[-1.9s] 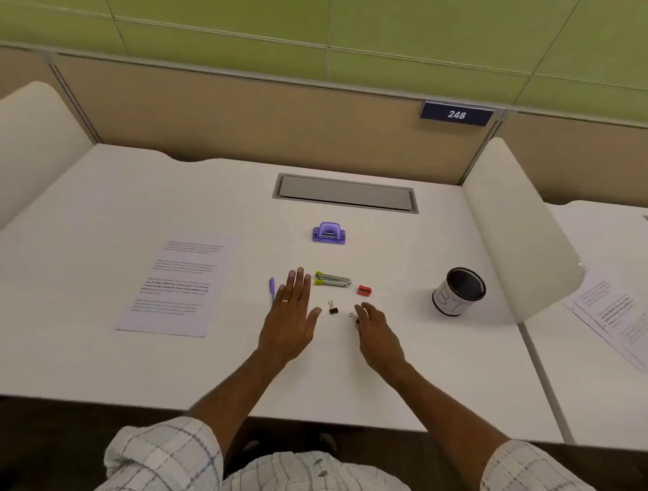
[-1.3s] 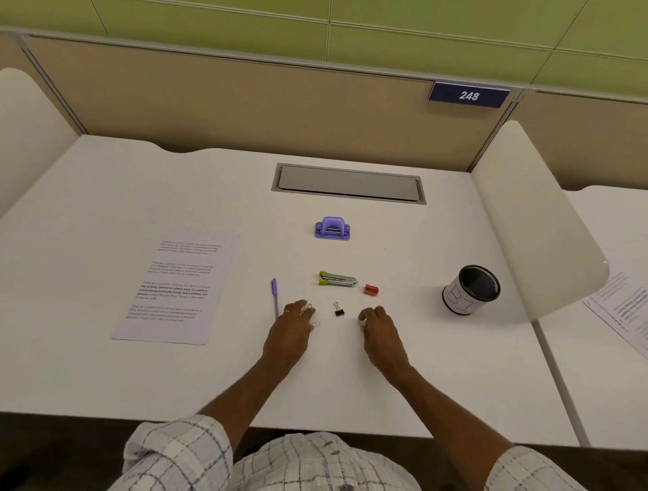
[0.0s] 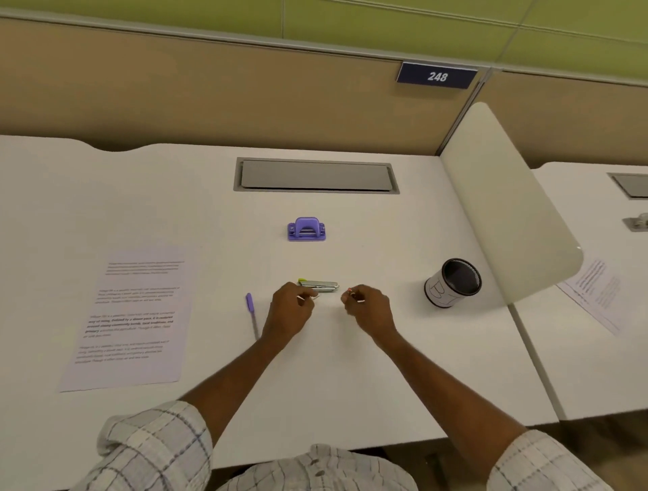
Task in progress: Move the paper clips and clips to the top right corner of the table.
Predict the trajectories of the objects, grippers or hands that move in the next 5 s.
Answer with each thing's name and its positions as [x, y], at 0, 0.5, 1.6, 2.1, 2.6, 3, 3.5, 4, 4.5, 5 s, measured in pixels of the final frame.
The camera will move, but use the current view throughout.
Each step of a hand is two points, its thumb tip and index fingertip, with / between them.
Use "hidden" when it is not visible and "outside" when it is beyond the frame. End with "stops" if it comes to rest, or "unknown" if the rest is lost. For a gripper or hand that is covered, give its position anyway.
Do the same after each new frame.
black binder clip: [356, 296] hidden [428, 227] stops
metal paper clip: [314, 297] [387, 236] [398, 230] stops
metal paper clip: [296, 326] [296, 326] [296, 326] [296, 326] [296, 326] [296, 326] [296, 326] [301, 324] [346, 281] [389, 239]
small red sharpener: [354, 293] [354, 293] [354, 293] [354, 293] [354, 293] [354, 293] [354, 293] [357, 287] [360, 279] [422, 232]
left hand: [306, 299]/[312, 294] [383, 236]/[383, 238] [401, 230]/[397, 213] [380, 253]/[371, 233] [353, 262]/[342, 243] [307, 296]/[289, 279] [297, 344]/[294, 327] [299, 325]/[295, 322] [338, 289]/[338, 284] [395, 237]/[394, 232]
right hand: [347, 298]/[346, 301] [418, 231]/[416, 229] [441, 219]/[433, 209] [436, 232]/[427, 220] [392, 239]/[391, 225] [321, 294]/[320, 268] [317, 328]/[311, 305] [353, 306]/[349, 290] [370, 282]/[359, 275] [424, 232]/[422, 227]

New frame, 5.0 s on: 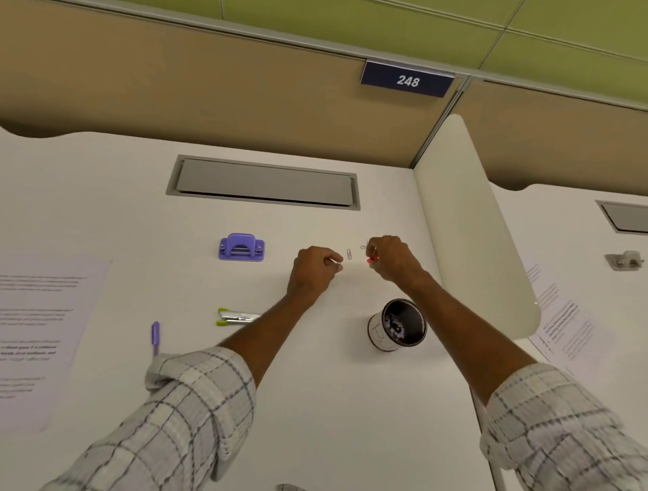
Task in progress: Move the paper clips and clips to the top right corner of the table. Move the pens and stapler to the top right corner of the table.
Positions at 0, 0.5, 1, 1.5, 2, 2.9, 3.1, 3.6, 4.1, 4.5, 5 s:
metal paper clip: [338, 263] [362, 259] stops
purple pen: [156, 340] [156, 340] [156, 340] [156, 340] [153, 341] [292, 277] [328, 257] [342, 239] stops
green and silver stapler: [237, 318] [237, 318] [237, 318] [237, 318] [228, 333] [330, 269] [368, 250] [404, 245] [399, 248] stops
left hand: [337, 266]/[338, 260] [355, 259]/[354, 249] [328, 270]/[323, 250] [230, 313]/[218, 286] [161, 375]/[160, 350] [287, 298]/[281, 283] [321, 276]/[319, 264] [340, 249]/[337, 242] [347, 246]/[336, 227] [318, 262]/[304, 235] [214, 311]/[197, 278]
right hand: [372, 261]/[371, 256] [382, 261]/[381, 249] [361, 256]/[362, 245] [255, 323]/[256, 296] [242, 352]/[237, 336] [348, 281]/[343, 271] [384, 263]/[383, 253] [410, 254]/[413, 250] [388, 244]/[401, 231] [332, 248]/[349, 226] [244, 301]/[262, 268]

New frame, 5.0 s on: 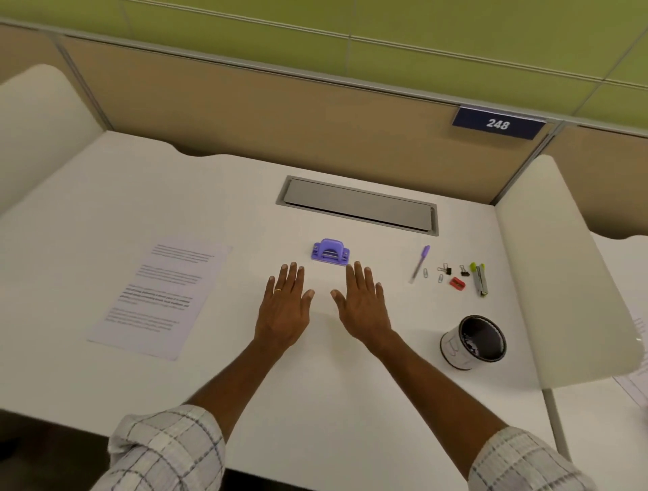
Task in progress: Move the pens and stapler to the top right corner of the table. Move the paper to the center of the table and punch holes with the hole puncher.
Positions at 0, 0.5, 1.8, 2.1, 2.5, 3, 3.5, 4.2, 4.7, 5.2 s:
printed paper sheet: [160, 296] [160, 296] [160, 296] [160, 296] [176, 293] [171, 268] [230, 280] [319, 307] [328, 297] [328, 294]
left hand: [311, 293]/[299, 267] [229, 320]/[220, 291] [150, 326]/[129, 309] [150, 327]/[129, 309] [152, 327]/[130, 309] [109, 307]/[71, 308] [148, 293]/[142, 272] [259, 287]/[263, 278] [272, 278]/[274, 270] [274, 276]/[274, 267]
right hand: [336, 290]/[352, 266] [257, 316]/[279, 290] [205, 253]/[215, 236] [202, 247]/[218, 237] [194, 248]/[203, 241] [198, 232]/[206, 227] [267, 265]/[273, 263] [362, 320]/[366, 315] [376, 309]/[378, 304] [376, 304]/[380, 299]

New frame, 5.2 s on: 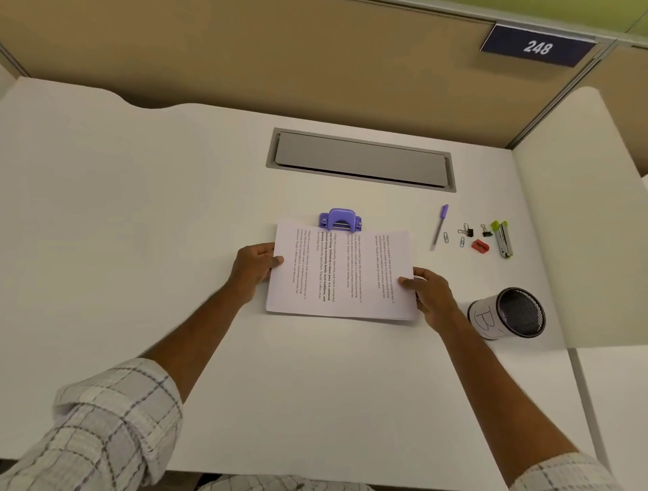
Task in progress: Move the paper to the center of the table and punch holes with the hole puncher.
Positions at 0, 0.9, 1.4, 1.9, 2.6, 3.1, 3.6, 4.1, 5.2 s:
left hand: [281, 259]/[278, 248] [279, 252]/[273, 236] [291, 248]/[285, 226] [358, 306]/[348, 270] [366, 315]/[349, 269] [364, 315]/[349, 269] [364, 312]/[348, 269] [364, 312]/[348, 271] [320, 285]/[309, 252]
right hand: [400, 281]/[402, 274] [397, 272]/[402, 264] [404, 254]/[408, 241] [354, 239]/[344, 208] [345, 230]/[344, 212] [343, 231]/[343, 213] [343, 231]/[340, 216] [342, 230]/[342, 217] [367, 285]/[384, 256]

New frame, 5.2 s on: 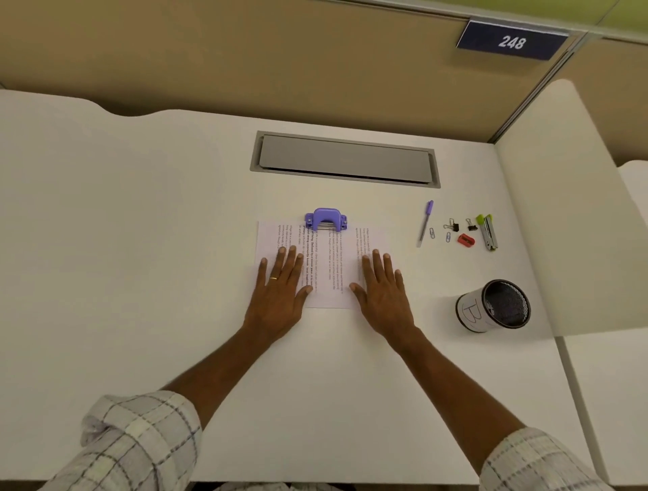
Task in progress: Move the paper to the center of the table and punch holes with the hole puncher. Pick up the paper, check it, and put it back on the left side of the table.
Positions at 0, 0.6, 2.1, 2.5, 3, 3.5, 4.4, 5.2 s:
printed paper sheet: [322, 264] [322, 264] [342, 289] [336, 274] [321, 254] [319, 259] [326, 255] [330, 253]
left hand: [308, 286]/[296, 254] [286, 294]/[274, 264] [322, 252]/[316, 221] [308, 233]/[313, 235] [259, 246]/[267, 234] [245, 261]/[255, 249] [260, 261]/[266, 247] [266, 267]/[271, 251]
right hand: [355, 284]/[371, 255] [377, 276]/[397, 261] [394, 285]/[394, 272] [397, 240]/[398, 234] [370, 252]/[373, 237] [372, 275]/[372, 262] [383, 274]/[383, 259] [389, 271]/[386, 257]

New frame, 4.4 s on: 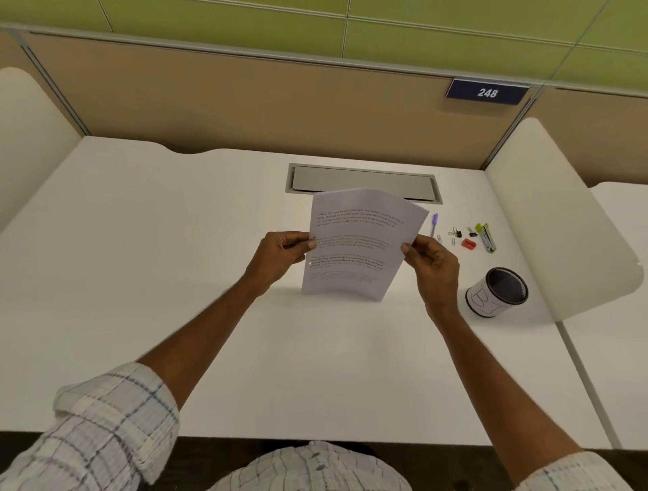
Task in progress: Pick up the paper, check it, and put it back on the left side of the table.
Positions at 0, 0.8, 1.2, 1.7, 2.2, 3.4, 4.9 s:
printed paper sheet: [358, 244] [364, 244] [364, 251] [367, 236] [347, 212] [206, 290] [198, 283]
left hand: [312, 242]/[315, 234] [317, 246]/[319, 236] [320, 260]/[323, 248] [321, 248]/[320, 234] [297, 218]/[293, 209] [171, 278]/[169, 272] [199, 298]/[206, 288]
right hand: [406, 248]/[405, 238] [410, 249]/[407, 238] [405, 263]/[401, 255] [413, 254]/[410, 246] [395, 221]/[394, 215] [244, 281]/[252, 274] [222, 301]/[227, 282]

